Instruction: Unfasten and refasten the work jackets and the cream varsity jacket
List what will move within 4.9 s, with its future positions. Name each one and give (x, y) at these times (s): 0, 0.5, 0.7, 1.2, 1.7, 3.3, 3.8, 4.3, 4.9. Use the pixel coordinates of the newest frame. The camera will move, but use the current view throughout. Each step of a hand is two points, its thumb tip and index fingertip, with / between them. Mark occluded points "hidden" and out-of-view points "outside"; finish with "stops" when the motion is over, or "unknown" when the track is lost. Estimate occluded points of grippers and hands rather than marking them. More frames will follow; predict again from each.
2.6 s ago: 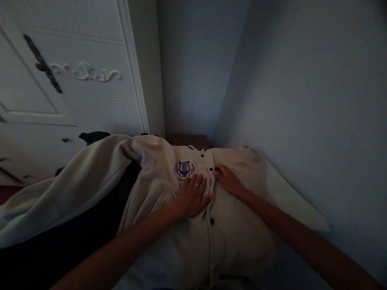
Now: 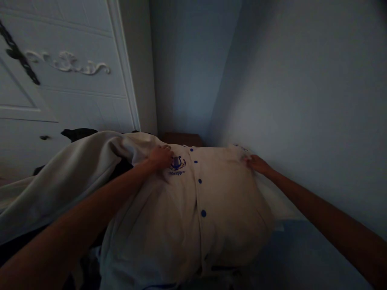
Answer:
cream varsity jacket: (197, 200) (193, 199) (197, 196) (197, 197) (197, 198) (196, 198) (196, 199) (193, 196) (198, 209)
left hand: (174, 158)/(173, 156) (133, 131)/(125, 132) (128, 126)/(119, 128) (180, 160)/(179, 154) (198, 171)/(195, 167) outside unknown
right hand: (246, 157)/(247, 157) (245, 154)/(248, 155) (254, 154)/(256, 155) (222, 157)/(218, 151) (195, 158)/(197, 158) (193, 183)/(189, 172) (259, 249)/(258, 244) (251, 256)/(245, 259) (285, 275)/(277, 266)

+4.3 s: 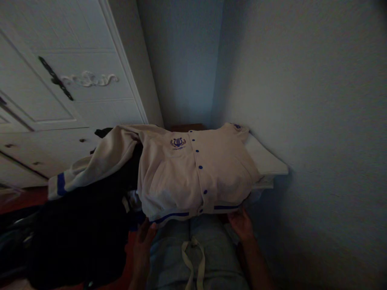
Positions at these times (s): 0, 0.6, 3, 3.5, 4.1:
right hand: (241, 204)/(237, 207) (265, 212)/(260, 209) unknown

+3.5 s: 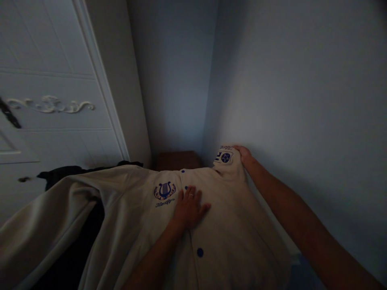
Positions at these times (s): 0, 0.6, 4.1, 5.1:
cream varsity jacket: (190, 230) (190, 231) (189, 237) (183, 228)
left hand: (209, 204)/(201, 192) (199, 202)/(200, 191) (235, 183)/(233, 173) (220, 162)/(216, 161)
right hand: (232, 144)/(229, 144) (239, 194)/(233, 194) (251, 192)/(247, 189) (259, 195)/(252, 188)

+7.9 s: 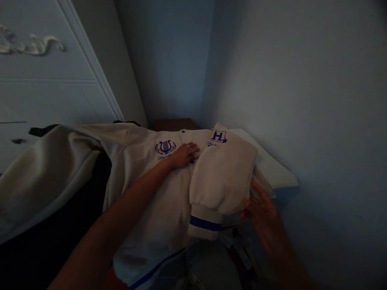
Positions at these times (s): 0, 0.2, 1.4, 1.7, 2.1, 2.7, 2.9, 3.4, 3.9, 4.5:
left hand: (196, 155)/(199, 150) (196, 155)/(199, 150) (210, 177)/(212, 158) (210, 177)/(214, 159) (210, 177)/(213, 158) stops
right hand: (240, 197)/(248, 180) (239, 200)/(247, 184) (221, 136)/(220, 128) (210, 133)/(211, 129) (214, 131)/(215, 129) (219, 126)/(219, 126) (219, 125)/(218, 126) (184, 132)/(185, 131) (185, 132)/(188, 136) (188, 144)/(185, 140)

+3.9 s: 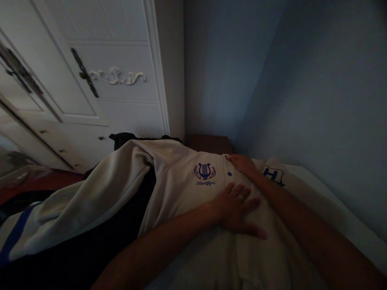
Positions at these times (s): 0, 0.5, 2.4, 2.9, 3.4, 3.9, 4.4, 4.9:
cream varsity jacket: (229, 219) (229, 219) (230, 228) (231, 222) (246, 252) (236, 230) (232, 223) (230, 225)
left hand: (267, 240)/(260, 199) (266, 238)/(261, 201) outside (19, 21)/(35, 31) outside (183, 203)/(195, 183) (156, 174)/(161, 163) (153, 179)/(164, 170)
right hand: (227, 156)/(229, 160) (230, 172)/(226, 166) (246, 188)/(240, 188) (247, 186)/(241, 186) unknown

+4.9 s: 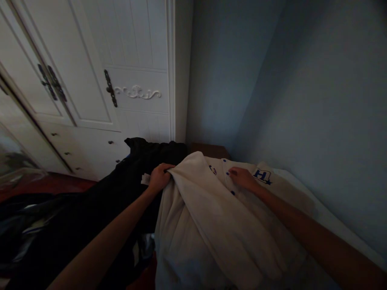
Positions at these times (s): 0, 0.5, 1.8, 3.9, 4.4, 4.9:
cream varsity jacket: (229, 213) (226, 212) (226, 214) (240, 224) stops
left hand: (167, 173)/(175, 168) (167, 174)/(175, 168) (167, 175)/(175, 171) outside outside outside/(159, 270)
right hand: (229, 174)/(226, 174) (191, 157)/(193, 151) (208, 185)/(208, 173) outside/(257, 289) outside outside/(261, 282)

